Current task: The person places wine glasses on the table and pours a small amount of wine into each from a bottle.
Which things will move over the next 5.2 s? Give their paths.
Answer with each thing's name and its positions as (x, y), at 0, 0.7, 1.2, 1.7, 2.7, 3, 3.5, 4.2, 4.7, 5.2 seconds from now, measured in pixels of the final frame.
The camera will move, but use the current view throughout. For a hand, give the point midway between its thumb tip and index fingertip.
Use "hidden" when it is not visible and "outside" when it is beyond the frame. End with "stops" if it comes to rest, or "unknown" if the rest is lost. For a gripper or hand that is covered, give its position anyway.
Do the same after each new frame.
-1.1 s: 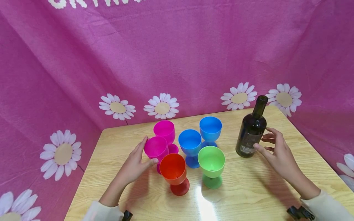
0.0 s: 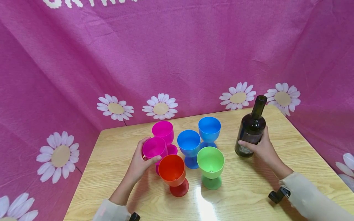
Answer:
dark green wine bottle: (252, 129) (251, 129) (249, 129) (247, 124) (219, 124) (214, 124) (208, 126) (205, 129) stops
right hand: (249, 129) (247, 128) (245, 129) (243, 126) (223, 127) (219, 128) (214, 129) (205, 130) stops

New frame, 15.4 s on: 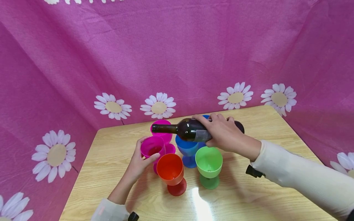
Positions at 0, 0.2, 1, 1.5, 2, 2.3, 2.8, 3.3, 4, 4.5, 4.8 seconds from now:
dark green wine bottle: (199, 130) (201, 129) (212, 122) (225, 123) (233, 126) (238, 127) (242, 130) (244, 131) stops
left hand: (158, 144) (158, 144) (157, 144) (157, 144) (158, 144) (158, 144) (157, 144) (157, 144) (157, 144) (156, 143) (155, 135)
right hand: (199, 130) (201, 130) (217, 126) (226, 126) (232, 128) (235, 129) (239, 130) (240, 131) stops

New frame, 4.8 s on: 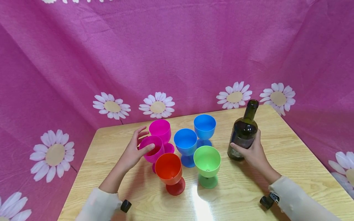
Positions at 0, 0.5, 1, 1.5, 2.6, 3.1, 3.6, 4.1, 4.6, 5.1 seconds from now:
dark green wine bottle: (243, 132) (244, 132) (244, 132) (244, 132) (238, 127) (237, 116) (226, 108) (214, 104) (209, 107) (206, 110)
left hand: (154, 134) (158, 125) (163, 123) (165, 124) stops
right hand: (240, 132) (240, 133) (240, 133) (240, 133) (236, 128) (235, 119) (226, 111) (216, 108) (209, 109) (206, 111)

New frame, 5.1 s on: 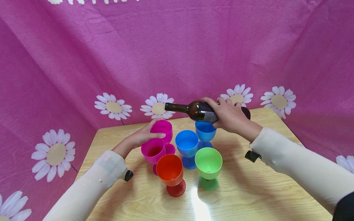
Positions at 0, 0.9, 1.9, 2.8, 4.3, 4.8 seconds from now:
dark green wine bottle: (208, 112) (206, 114) (205, 116) stops
right hand: (207, 112) (204, 116) (204, 118) stops

